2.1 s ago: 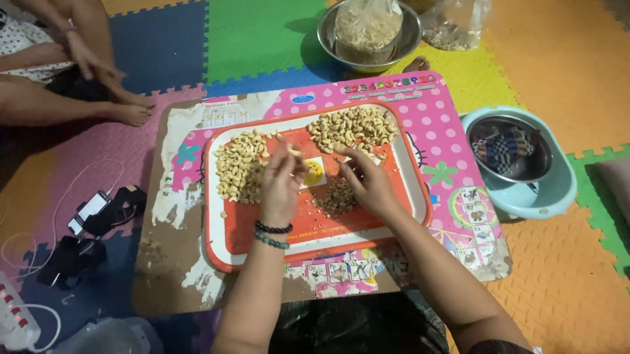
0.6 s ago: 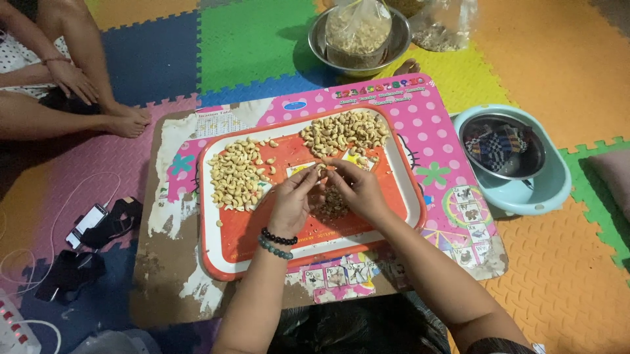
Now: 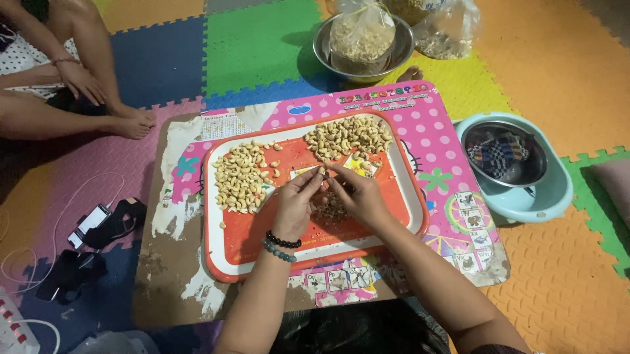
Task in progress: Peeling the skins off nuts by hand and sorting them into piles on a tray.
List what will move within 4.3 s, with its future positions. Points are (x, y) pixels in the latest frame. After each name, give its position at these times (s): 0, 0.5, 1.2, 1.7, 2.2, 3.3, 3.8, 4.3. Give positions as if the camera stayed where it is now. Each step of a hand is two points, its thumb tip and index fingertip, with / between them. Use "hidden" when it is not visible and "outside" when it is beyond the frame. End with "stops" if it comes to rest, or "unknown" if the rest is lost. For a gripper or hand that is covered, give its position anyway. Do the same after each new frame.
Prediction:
small dark peeling knife: (339, 176) (344, 175) (338, 175) (338, 174) (338, 172) (404, 171) stops
left hand: (321, 173)/(321, 170) (322, 175)/(323, 172) (322, 177)/(316, 165) (320, 175)/(317, 167) (318, 173)/(316, 166) (339, 283)/(336, 281) unknown
right hand: (331, 180)/(330, 164) (337, 171)/(334, 162) (334, 178)/(330, 167) (331, 175)/(329, 165) (330, 177)/(325, 161) (378, 162)/(379, 132) stops

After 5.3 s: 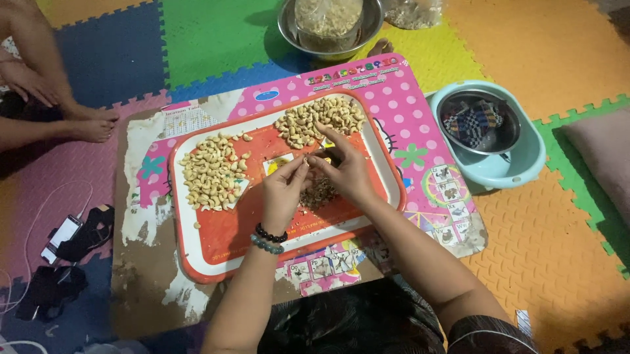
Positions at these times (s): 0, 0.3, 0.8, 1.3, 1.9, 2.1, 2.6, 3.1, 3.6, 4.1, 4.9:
small dark peeling knife: (333, 155) (329, 155) (328, 158) (320, 167) stops
left hand: (307, 166)/(304, 156) (304, 166)/(302, 156) (292, 164)/(292, 154) (295, 166)/(291, 154) (295, 168)/(295, 161) (297, 172)/(298, 166) (298, 170)/(293, 162) (296, 169)/(294, 161) (297, 170)/(297, 163) (299, 171)/(293, 162) (292, 167)/(292, 157)
right hand: (305, 160)/(318, 122) (306, 159)/(318, 123) (312, 159)/(312, 134) (307, 167)/(300, 151) (308, 169)/(302, 160) stops

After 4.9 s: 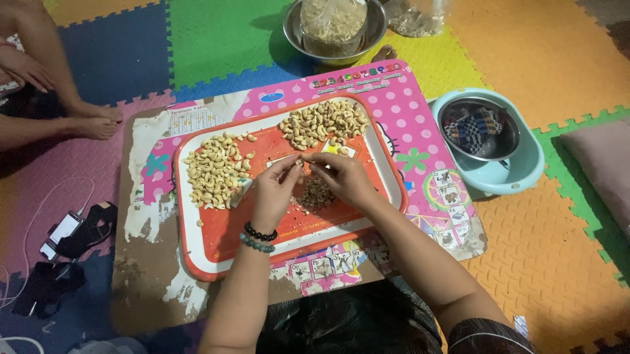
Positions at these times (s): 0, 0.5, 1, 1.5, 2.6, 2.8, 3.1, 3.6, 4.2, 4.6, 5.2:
left hand: (297, 167)/(297, 157) (292, 161)/(298, 158) (292, 161)/(301, 165) (295, 163)/(305, 169) (295, 163)/(296, 158) stops

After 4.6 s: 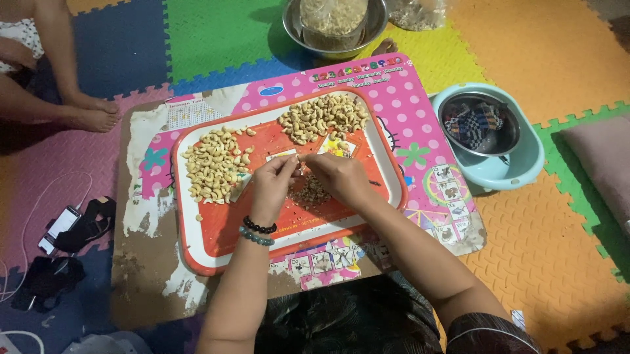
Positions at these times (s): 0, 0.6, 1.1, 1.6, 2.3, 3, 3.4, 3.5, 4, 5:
cashew nut: hidden hidden hidden hidden hidden hidden hidden (315, 160) (299, 162) (299, 161)
small dark peeling knife: (323, 166) (322, 165) (323, 161) (322, 161) (328, 161) (361, 146) (347, 148) (339, 158) (334, 159) (323, 167)
left hand: (293, 160)/(299, 159) (294, 158)/(297, 156) (295, 158)/(293, 154) (298, 161)/(296, 155) (292, 156)/(296, 159) (264, 152)/(255, 148) (309, 165)/(306, 157) (314, 167)/(310, 159) (294, 160)/(299, 154) (296, 161)/(299, 158)
right hand: (313, 164)/(305, 159) (311, 167)/(307, 156) (307, 162)/(304, 150) (307, 163)/(304, 152) (313, 159)/(308, 150) (350, 147)/(350, 120) (332, 158)/(333, 126) (321, 165)/(320, 131) (321, 159)/(319, 138) (310, 172)/(307, 159)

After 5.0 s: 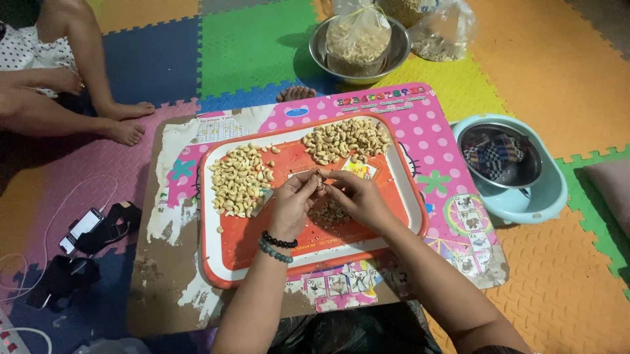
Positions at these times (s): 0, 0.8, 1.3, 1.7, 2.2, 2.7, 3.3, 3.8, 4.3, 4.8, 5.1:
small dark peeling knife: (342, 185) (344, 181) (347, 184) (345, 182) (346, 183) (347, 182) (345, 182) (385, 155) (387, 176) (356, 177) (354, 173)
left hand: (314, 177)/(317, 174) (311, 175)/(316, 171) (317, 175)/(323, 181) (318, 176)/(322, 181) (319, 177)/(324, 182) (319, 176)/(322, 181) (323, 176)/(324, 180) (282, 166)/(277, 161) (319, 181)/(317, 174) (329, 184)/(326, 174) (327, 180)/(323, 173)
right hand: (328, 189)/(326, 175) (333, 181)/(329, 169) (335, 180)/(331, 173) (330, 180)/(327, 168) (333, 178)/(329, 172) (332, 180)/(331, 170) (331, 181)/(330, 170) (372, 157)/(377, 135) (364, 167)/(362, 146) (337, 181)/(337, 155) (335, 180)/(341, 151)

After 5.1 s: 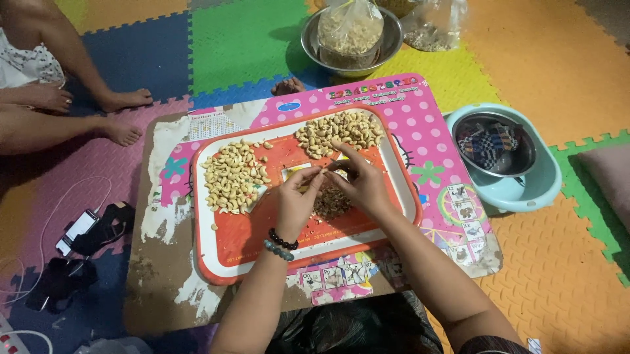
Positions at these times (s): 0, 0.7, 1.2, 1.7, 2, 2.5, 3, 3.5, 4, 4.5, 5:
small dark peeling knife: (349, 167) (357, 164) (355, 164) (347, 172) (343, 173) (358, 169) (353, 170) (353, 173) (341, 175) stops
right hand: (330, 174)/(336, 145) (326, 173)/(337, 137) (328, 172)/(339, 135) (327, 175)/(333, 150) (326, 176)/(330, 147) (329, 175)/(341, 141) (330, 173)/(339, 142) (340, 168)/(341, 146) (331, 175)/(327, 159) (328, 179)/(323, 163) (327, 178)/(322, 164)

